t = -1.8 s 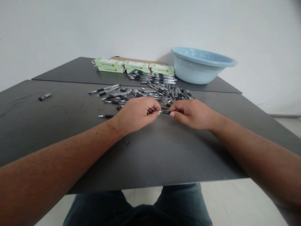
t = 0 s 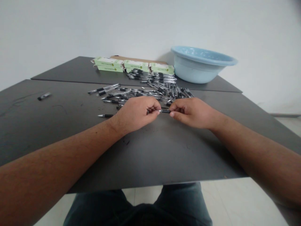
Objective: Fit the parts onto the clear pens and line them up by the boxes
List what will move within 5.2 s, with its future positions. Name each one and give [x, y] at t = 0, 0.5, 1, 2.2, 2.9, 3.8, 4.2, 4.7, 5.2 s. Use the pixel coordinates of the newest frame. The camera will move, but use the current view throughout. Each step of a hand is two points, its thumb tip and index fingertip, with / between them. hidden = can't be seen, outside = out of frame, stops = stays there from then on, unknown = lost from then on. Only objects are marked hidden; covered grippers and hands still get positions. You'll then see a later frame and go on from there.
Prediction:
clear pen with black grip: [168, 111] [173, 103] [173, 106] [174, 99] [182, 106] [182, 109] [176, 103] [173, 109] [172, 101]
clear pen cap with black clip: hidden hidden hidden hidden hidden hidden hidden [163, 116] [154, 101]
left hand: [157, 112]/[159, 111] [154, 109]/[157, 103] [150, 104]/[152, 99] [149, 104]/[152, 100] [149, 104]/[150, 100] [149, 105]/[151, 101] [157, 110]/[162, 107] [163, 118]/[168, 115] [154, 101]/[153, 102]
right hand: [171, 114]/[172, 115] [176, 106]/[177, 109] [171, 111]/[170, 108] [176, 104]/[174, 103] [187, 112]/[190, 112] [184, 113]/[186, 114] [175, 111]/[179, 113] [167, 119]/[172, 119] [178, 103]/[180, 108]

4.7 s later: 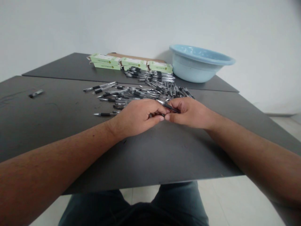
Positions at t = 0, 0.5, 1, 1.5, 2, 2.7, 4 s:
clear pen with black grip: [171, 108] [170, 100] [164, 103] [164, 106] [165, 106] [164, 107] [168, 105]
clear pen cap with black clip: [161, 115] [152, 100] [155, 103] [158, 106] [158, 106] [159, 107] [159, 105]
left hand: [161, 117]/[166, 114] [152, 99]/[151, 101] [154, 101]/[153, 103] [156, 107]/[154, 106] [156, 108]/[154, 108] [157, 109]/[154, 109] [153, 103]/[153, 102]
right hand: [165, 118]/[169, 118] [176, 102]/[178, 107] [173, 106]/[175, 111] [172, 109]/[172, 113] [172, 108]/[173, 113] [172, 109]/[173, 114] [171, 107]/[172, 109]

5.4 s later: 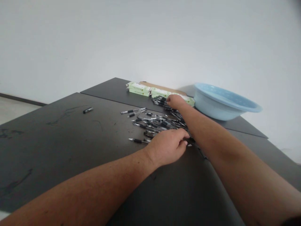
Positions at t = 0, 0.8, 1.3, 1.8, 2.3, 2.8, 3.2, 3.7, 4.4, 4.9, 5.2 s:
left hand: [185, 143]/[189, 140] [184, 143]/[187, 143] [183, 146]/[187, 147] [185, 147]/[188, 148] [187, 148]/[189, 149] [188, 148]/[190, 150] [188, 147]/[189, 148] [185, 145]/[187, 146] [188, 148]/[188, 150] stops
right hand: [166, 103]/[167, 99] [213, 124]/[208, 122] [211, 132]/[206, 130] [208, 131]/[204, 128] [173, 107]/[169, 106] [168, 111]/[168, 111] [190, 121]/[189, 121] [195, 154]/[188, 147] [177, 109]/[174, 108] [175, 109]/[172, 109] [174, 110]/[170, 109]

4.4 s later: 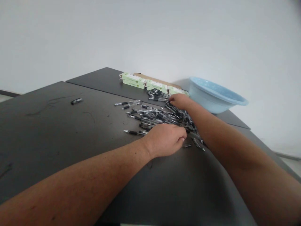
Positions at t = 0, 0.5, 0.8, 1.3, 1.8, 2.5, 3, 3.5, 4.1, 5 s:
right hand: [172, 102]/[169, 101] [170, 103]/[166, 102] [169, 103]/[165, 102] [165, 103]/[160, 101] [164, 102]/[159, 101] [165, 101]/[161, 102] [162, 102]/[156, 100] [166, 105]/[161, 105] [167, 102]/[162, 102] [174, 114]/[168, 115]

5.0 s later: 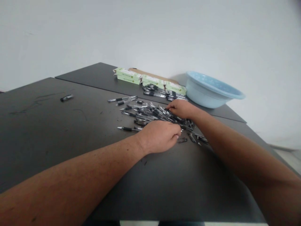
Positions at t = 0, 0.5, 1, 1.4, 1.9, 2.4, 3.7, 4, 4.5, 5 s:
right hand: [170, 110]/[164, 110] [185, 100]/[179, 99] [183, 104]/[179, 103] [184, 107]/[180, 105] [180, 110]/[179, 109] [183, 99]/[180, 100] [177, 104]/[173, 105] [174, 112]/[172, 111] [173, 112]/[173, 113] [173, 113]/[173, 113]

